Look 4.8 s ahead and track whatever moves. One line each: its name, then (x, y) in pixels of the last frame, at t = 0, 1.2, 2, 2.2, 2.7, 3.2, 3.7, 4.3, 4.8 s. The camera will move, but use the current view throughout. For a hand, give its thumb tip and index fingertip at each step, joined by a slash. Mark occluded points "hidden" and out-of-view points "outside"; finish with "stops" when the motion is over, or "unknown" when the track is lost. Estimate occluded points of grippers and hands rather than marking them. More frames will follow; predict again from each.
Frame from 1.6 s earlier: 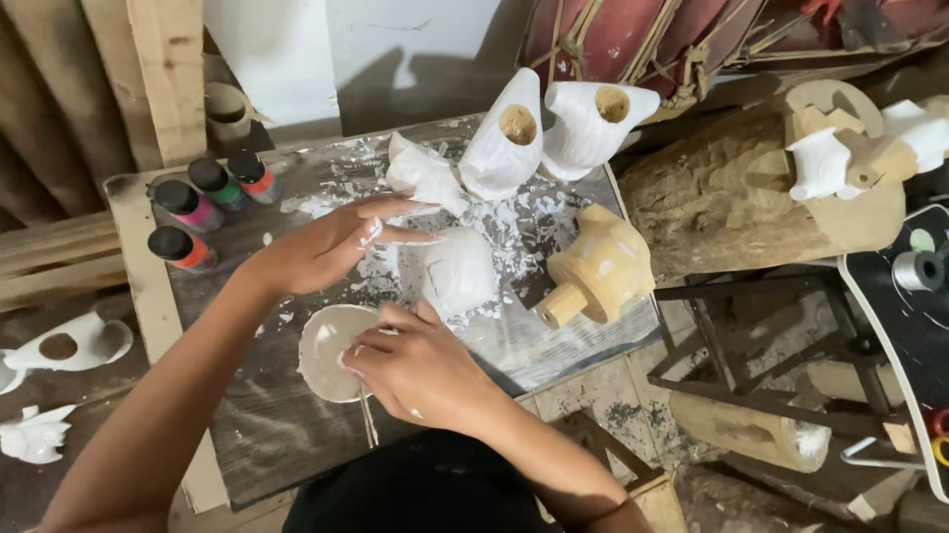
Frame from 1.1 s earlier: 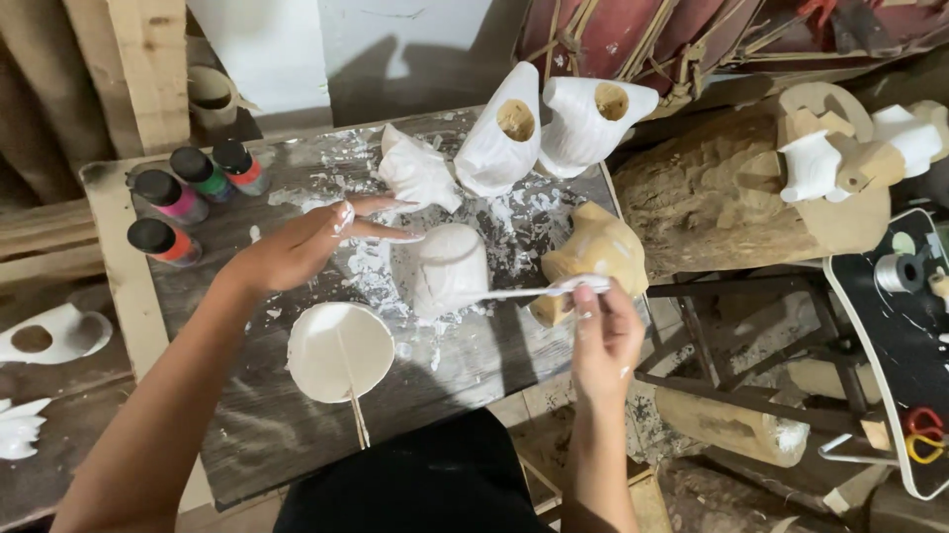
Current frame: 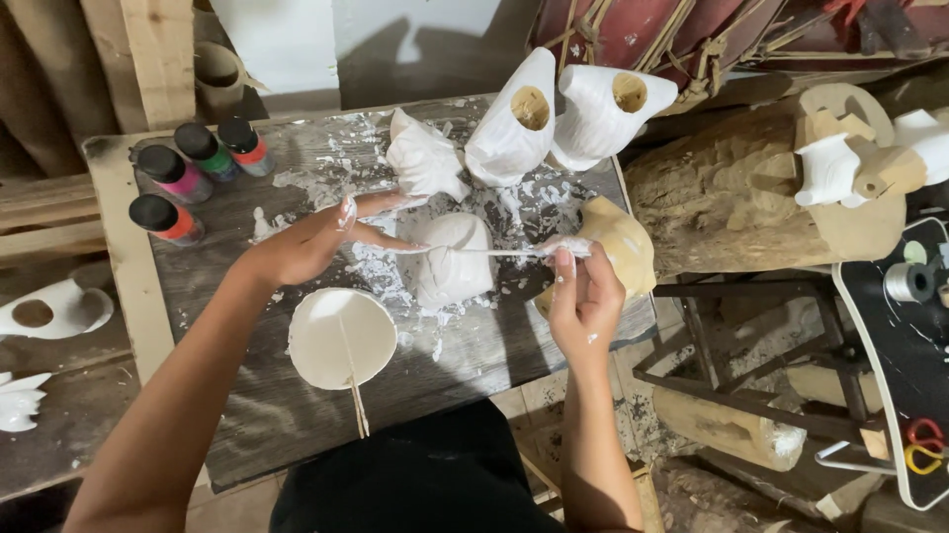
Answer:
white paint cup: (342, 339) (353, 242) (360, 215) stops
thin white-coated paintbrush: (513, 252) (505, 274) (496, 274) (504, 276) (523, 282) (525, 266) (522, 270) (537, 278) (524, 283)
left hand: (344, 196)/(412, 247) (359, 189)/(362, 198) (363, 207)/(381, 188) (363, 257)/(376, 212) (415, 326)/(318, 241) (425, 278)/(341, 189) (436, 281)/(368, 185) (448, 302)/(327, 241) (438, 292)/(332, 220)
right hand: (569, 250)/(548, 254) (547, 270)/(535, 267) (532, 272)/(517, 266) (541, 277)/(528, 274) (561, 280)/(547, 278) (564, 263)/(550, 260) (556, 268)/(541, 261) (577, 277)/(562, 268) (562, 282)/(550, 272)

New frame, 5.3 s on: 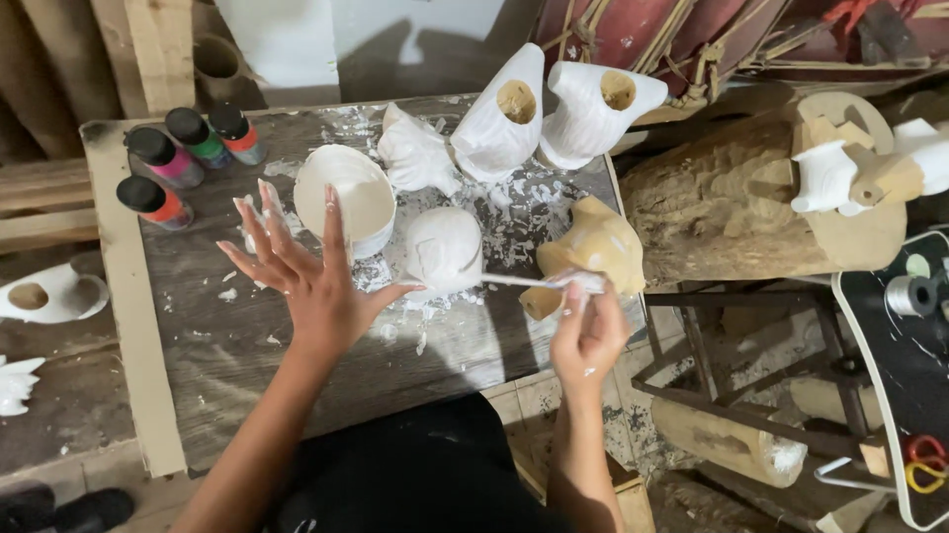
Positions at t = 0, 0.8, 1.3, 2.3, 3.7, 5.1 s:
thin white-coated paintbrush: (531, 281) (481, 235) (468, 227) (541, 217) (536, 214) hidden
left hand: (427, 285)/(330, 195) (424, 290)/(335, 195) (421, 288)/(331, 197) (414, 283)/(297, 196) (412, 296)/(282, 268) (376, 293)/(383, 275)
right hand: (572, 288)/(561, 281) (521, 219)/(506, 219) (503, 208)/(498, 211) (580, 213)/(565, 206) (566, 213)/(582, 243) (469, 275)/(487, 261)

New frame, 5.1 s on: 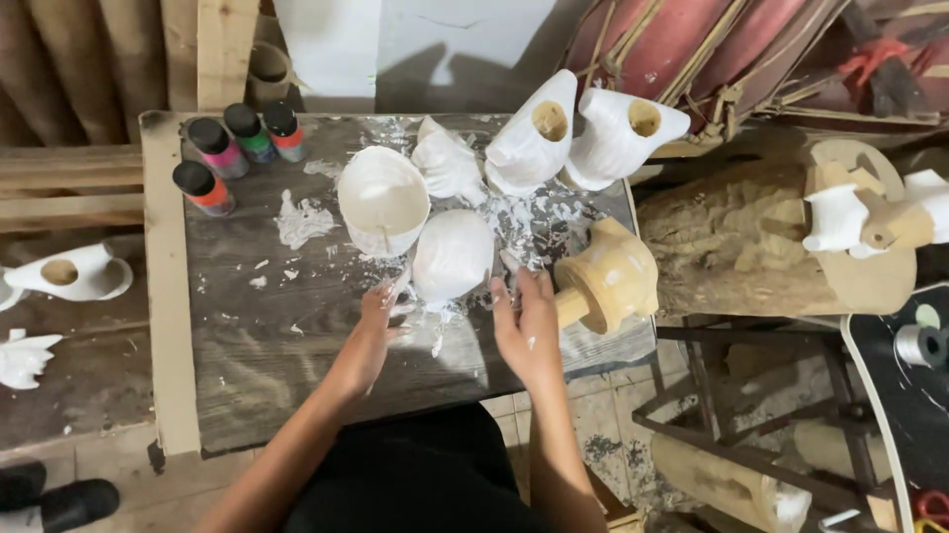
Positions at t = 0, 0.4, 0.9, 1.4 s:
white-painted round puppet head: (452, 256) (465, 257) (472, 255) (487, 250)
left hand: (400, 294)/(406, 279) (394, 310)/(400, 289) (404, 325)/(406, 280) (438, 320)/(439, 264)
right hand: (493, 281)/(508, 271) (497, 282)/(502, 296) (522, 266)/(513, 267) (531, 266)/(508, 290)

